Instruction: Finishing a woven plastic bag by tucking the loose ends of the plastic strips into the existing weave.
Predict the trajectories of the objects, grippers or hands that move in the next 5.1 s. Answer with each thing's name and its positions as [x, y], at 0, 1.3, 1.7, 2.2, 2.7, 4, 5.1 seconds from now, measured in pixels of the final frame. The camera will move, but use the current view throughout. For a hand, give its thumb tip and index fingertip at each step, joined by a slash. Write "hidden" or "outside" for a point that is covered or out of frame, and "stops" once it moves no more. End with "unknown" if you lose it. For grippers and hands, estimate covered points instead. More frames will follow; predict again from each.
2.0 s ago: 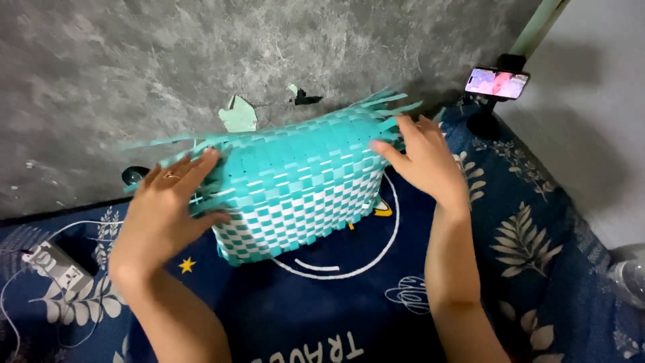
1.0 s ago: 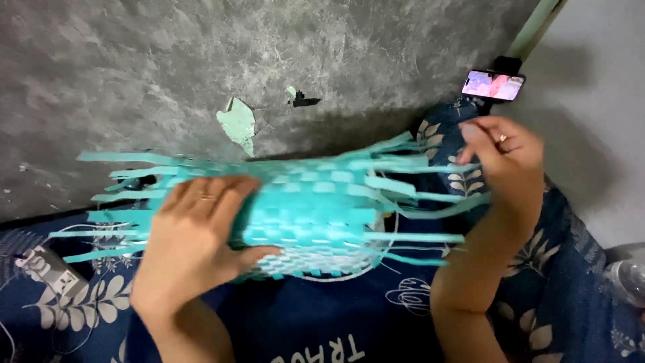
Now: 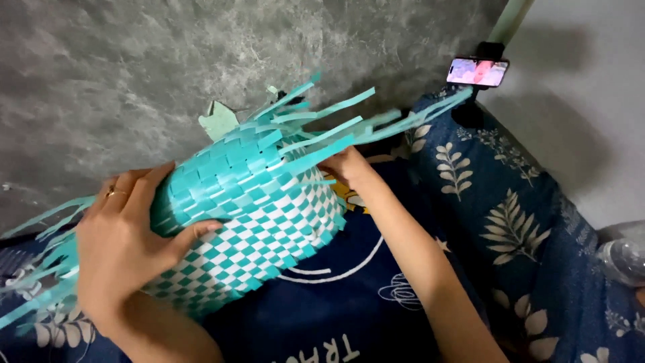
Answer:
teal and white woven plastic bag: [227, 217] [233, 206] [232, 210] [236, 205] [234, 207] stops
left hand: [220, 227]/[173, 165] [258, 200]/[212, 145] [251, 205]/[213, 145] [268, 209]/[224, 139] [262, 210]/[221, 143] [270, 209]/[226, 140] [270, 211]/[229, 141]
right hand: [319, 149]/[322, 155] [498, 172]/[487, 129] [323, 177]/[319, 179] [329, 162]/[328, 164] [321, 159]/[327, 161] [321, 178]/[322, 171] [311, 166]/[316, 178]

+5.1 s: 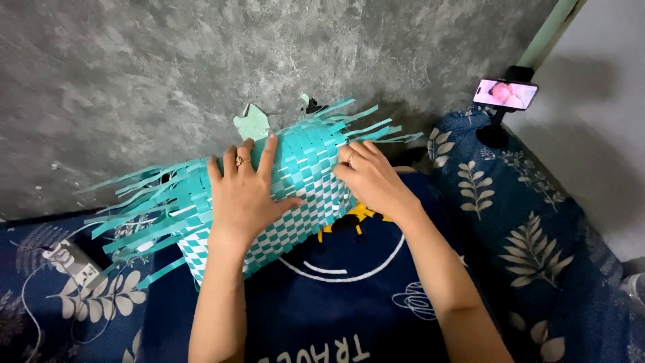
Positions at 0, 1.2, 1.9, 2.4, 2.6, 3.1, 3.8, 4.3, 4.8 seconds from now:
right hand: [342, 168]/[346, 179] [339, 185]/[335, 192] [347, 180]/[346, 179] [345, 189]/[350, 191] [338, 197]/[345, 199] [354, 181]/[363, 186] [347, 181]/[350, 188] [344, 182]/[354, 187] [345, 175]/[356, 183]

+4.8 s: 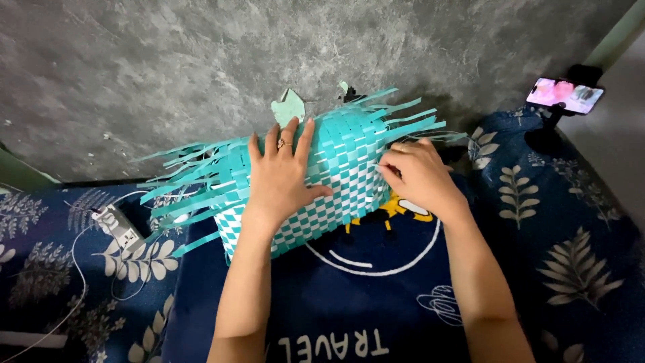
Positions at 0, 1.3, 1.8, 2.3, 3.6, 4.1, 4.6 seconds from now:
right hand: [380, 167]/[390, 177] [371, 163]/[380, 175] [375, 168]/[384, 172] [369, 168]/[378, 170] [595, 293]/[607, 318] unknown

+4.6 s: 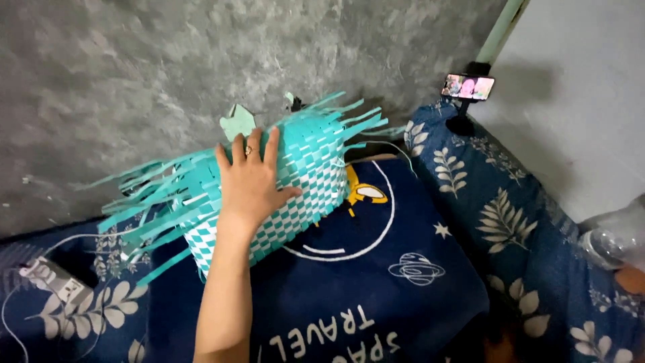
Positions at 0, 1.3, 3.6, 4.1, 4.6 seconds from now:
left hand: [300, 194]/[274, 131] [300, 209]/[288, 131] [305, 201]/[288, 131] [310, 197]/[291, 132] [306, 201]/[291, 131]
right hand: [485, 345]/[493, 337] [320, 183]/[335, 190] unknown

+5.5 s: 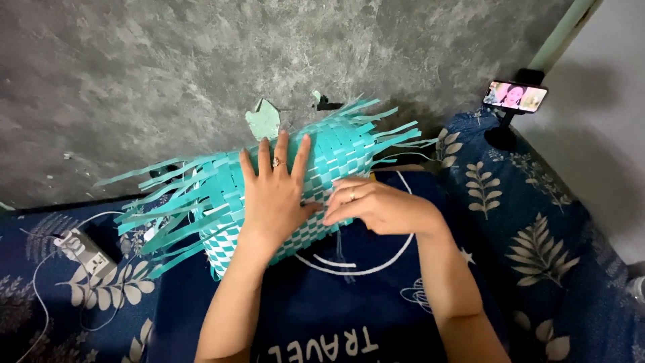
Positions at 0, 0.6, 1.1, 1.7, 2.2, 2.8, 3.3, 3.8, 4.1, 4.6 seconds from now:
left hand: [319, 210]/[307, 137] [319, 212]/[306, 137] [317, 212]/[307, 138] [321, 215]/[335, 147] [317, 218]/[314, 138] stops
right hand: [341, 213]/[322, 225] [339, 205]/[334, 213] [337, 216]/[337, 218] [358, 188]/[363, 195] [357, 188]/[363, 197] [354, 189]/[358, 198] [354, 184]/[360, 194] [355, 183]/[364, 194] [356, 180]/[368, 193] [347, 181]/[353, 193]

